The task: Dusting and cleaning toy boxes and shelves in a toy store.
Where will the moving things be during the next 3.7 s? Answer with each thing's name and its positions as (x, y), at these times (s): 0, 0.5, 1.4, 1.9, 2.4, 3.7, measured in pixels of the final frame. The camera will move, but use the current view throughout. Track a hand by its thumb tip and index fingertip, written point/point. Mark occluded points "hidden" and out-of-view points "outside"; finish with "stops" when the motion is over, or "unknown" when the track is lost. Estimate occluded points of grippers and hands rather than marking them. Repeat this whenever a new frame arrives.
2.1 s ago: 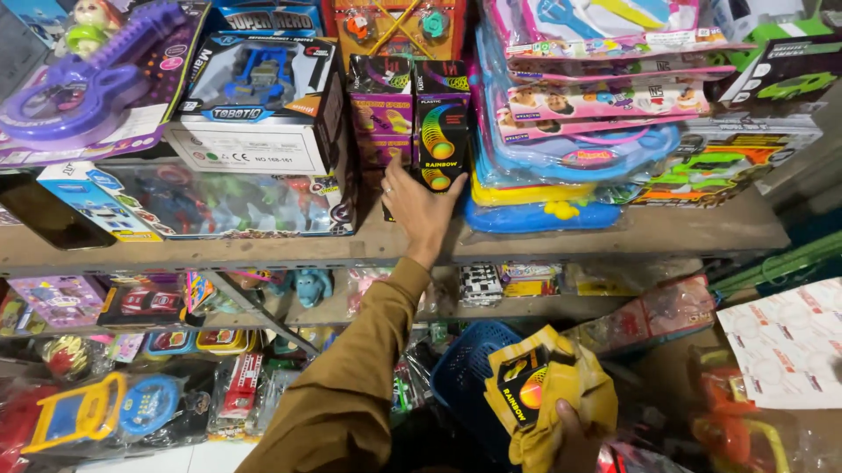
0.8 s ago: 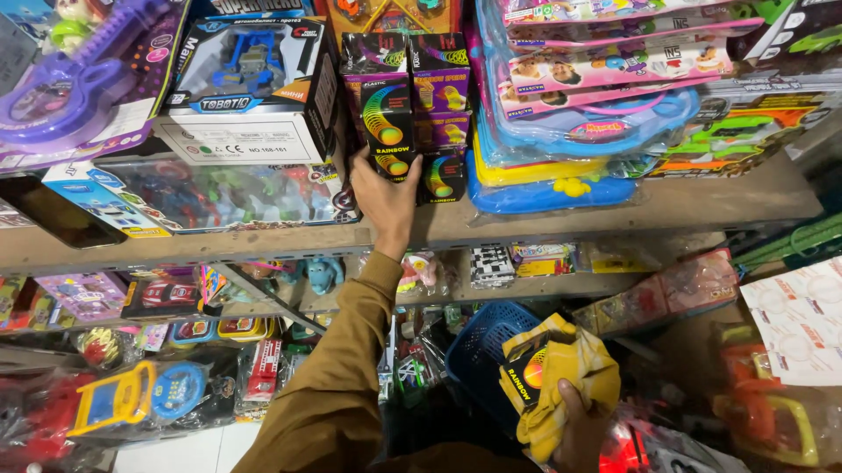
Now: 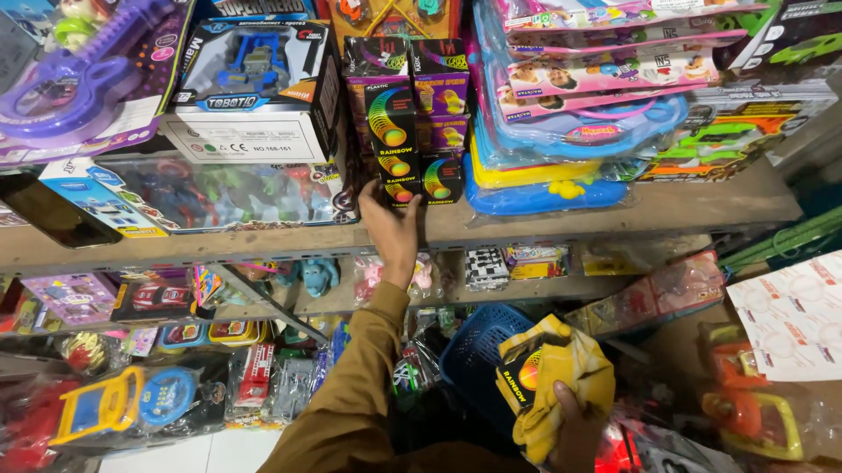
yellow checked cloth: (568, 376) (560, 329) (602, 404) (606, 402) (600, 408) (602, 400)
black Rainbow spring box: (521, 377) (507, 346) (445, 175) (441, 164) (439, 161) (441, 155)
left hand: (417, 198)/(374, 184) (514, 359)/(491, 313) (472, 187)/(419, 175) (469, 182)/(417, 185) (462, 185)/(429, 196) (440, 184)/(422, 194)
right hand: (555, 387)/(579, 361) (549, 338)/(563, 315) (611, 407)/(642, 394) (605, 415)/(622, 401) (589, 453)/(635, 430) (581, 454)/(627, 416)

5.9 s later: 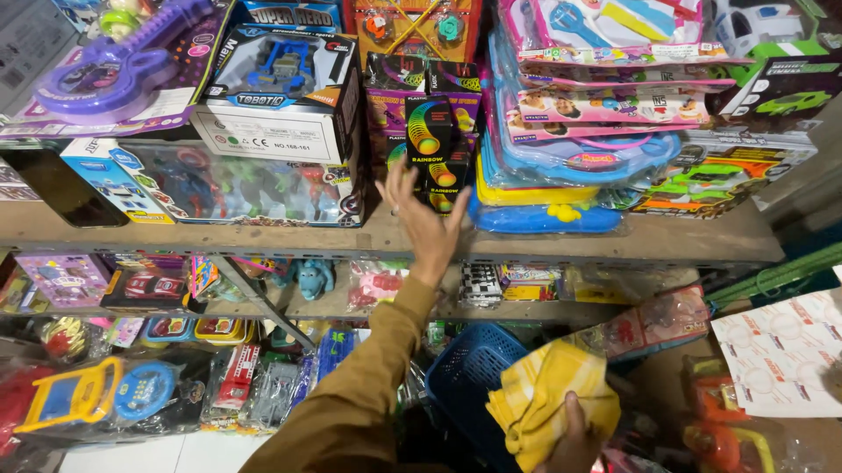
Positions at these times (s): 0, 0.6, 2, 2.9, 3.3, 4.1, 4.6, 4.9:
yellow checked cloth: (553, 399) (459, 345) (348, 211) (234, 82) (279, 148) outside outside outside
purple toy guitar pack: (118, 66) (118, 66) (118, 66) (127, 63) (29, 129) outside (519, 464) (539, 435)
left hand: (465, 188)/(410, 169) (314, 415)/(293, 398) (229, 379)/(231, 357) (86, 96)/(100, 104) (70, 291)/(60, 283) outside (464, 459)/(469, 441) (488, 439)/(492, 430)
right hand: (566, 465)/(571, 429) (494, 337)/(474, 324) (336, 254)/(378, 224) (282, 122)/(260, 57) (297, 202)/(331, 162) outside outside outside

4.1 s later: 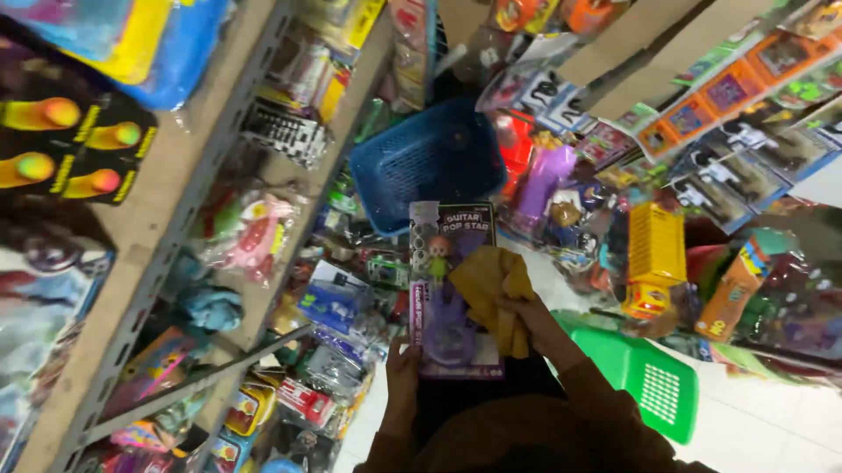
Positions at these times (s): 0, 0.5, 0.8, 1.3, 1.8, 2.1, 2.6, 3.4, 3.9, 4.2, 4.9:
yellow checked cloth: (495, 292) (477, 217) (470, 194) (469, 193) (426, 124) (422, 116) (427, 175) (397, 307) outside outside (299, 328)
purple toy guitar pack: (454, 289) (451, 202) (440, 170) (420, 193) (400, 181) (399, 177) (406, 157) (420, 203) stops
round blue toy in clear case: hidden (428, 101) (428, 101) (428, 101) (428, 101) hidden hidden hidden outside (258, 454) (272, 361)
left hand: (419, 347)/(417, 342) (430, 247)/(419, 236) (426, 217)/(420, 210) (409, 236)/(406, 230) (386, 235)/(382, 226) (389, 233)/(382, 222) (399, 217)/(387, 208) (369, 378)/(379, 322) outside/(243, 467) outside/(265, 431) (263, 393)/(183, 371)
right hand: (499, 300)/(495, 289) (481, 222)/(484, 214) (474, 201)/(475, 187) (470, 197)/(472, 191) (434, 128)/(436, 110) (427, 117)/(441, 100) (433, 178)/(439, 160) (410, 310)/(425, 275) (303, 469)/(268, 466) outside (309, 327)/(268, 293)

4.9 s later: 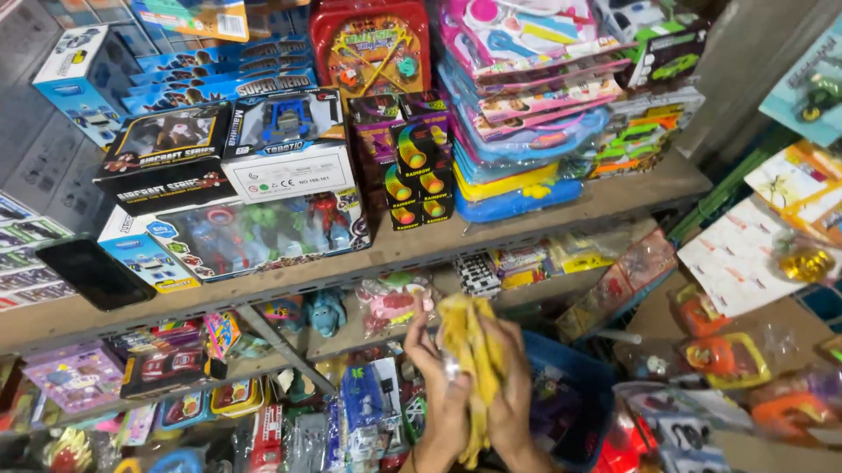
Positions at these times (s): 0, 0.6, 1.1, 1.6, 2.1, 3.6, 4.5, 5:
yellow checked cloth: (470, 365) (523, 332) (498, 399) (513, 419) (537, 369) (552, 391) hidden hidden
round blue toy in clear case: (447, 361) (502, 378) (502, 376) (501, 375) (500, 392) hidden (378, 108) (419, 100)
left hand: (463, 366)/(429, 313) (453, 366)/(485, 321) (429, 367)/(507, 326) (420, 385)/(507, 331) (468, 394)/(486, 344) (508, 393)/(517, 355) (367, 73)/(357, 76) (430, 109)/(415, 80)
right hand: (476, 371)/(478, 329) (520, 352)/(507, 308) (513, 404)/(497, 367) (523, 422)/(509, 387) (536, 389)/(524, 348) (564, 403)/(569, 360) unknown

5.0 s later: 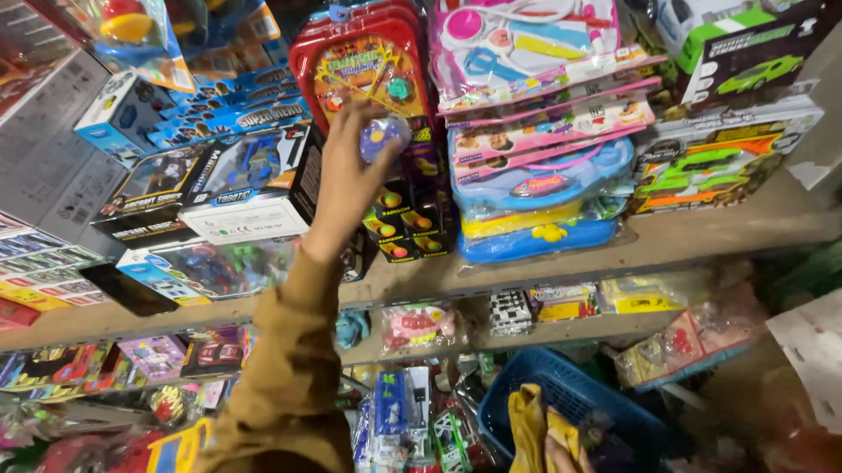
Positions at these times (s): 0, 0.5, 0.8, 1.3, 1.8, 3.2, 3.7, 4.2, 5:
yellow checked cloth: hidden outside outside outside (384, 307) outside outside outside (258, 374)
round blue toy in clear case: (383, 138) (375, 171) stops
white box with blue robot: (253, 181) (253, 181) (253, 181) (253, 181) (253, 181) outside (622, 450) outside outside
left hand: (396, 147)/(379, 117) (413, 424)/(414, 404) outside/(422, 470) (271, 464)/(307, 454) (266, 263)/(235, 237) outside unknown

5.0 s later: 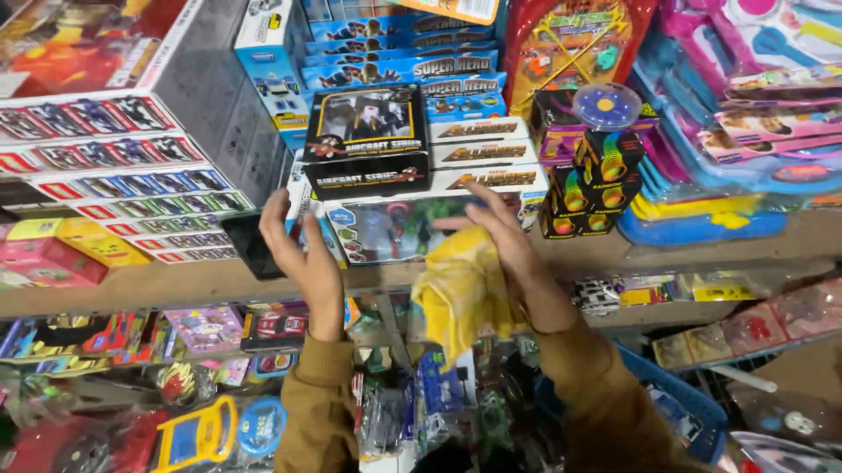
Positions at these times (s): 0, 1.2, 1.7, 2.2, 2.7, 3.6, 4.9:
yellow checked cloth: (463, 292) (563, 455) outside (649, 449) (564, 456) (519, 325) (483, 302)
black Aircraft Series box: (367, 139) (600, 338) (668, 439) (689, 418) (679, 429) stops
bunch of superhero figure boxes: (441, 191) (441, 191) (441, 191) (441, 191) (441, 191) (441, 191) (425, 210)
left hand: (307, 213)/(285, 194) (538, 391)/(527, 358) outside outside (544, 466)/(536, 442) (307, 231)/(285, 210) (352, 192)/(315, 155)
right hand: (474, 207)/(464, 185) (620, 407)/(625, 393) outside (684, 456)/(673, 445) (602, 440)/(569, 433) (558, 300)/(570, 278) (488, 256)/(521, 219)

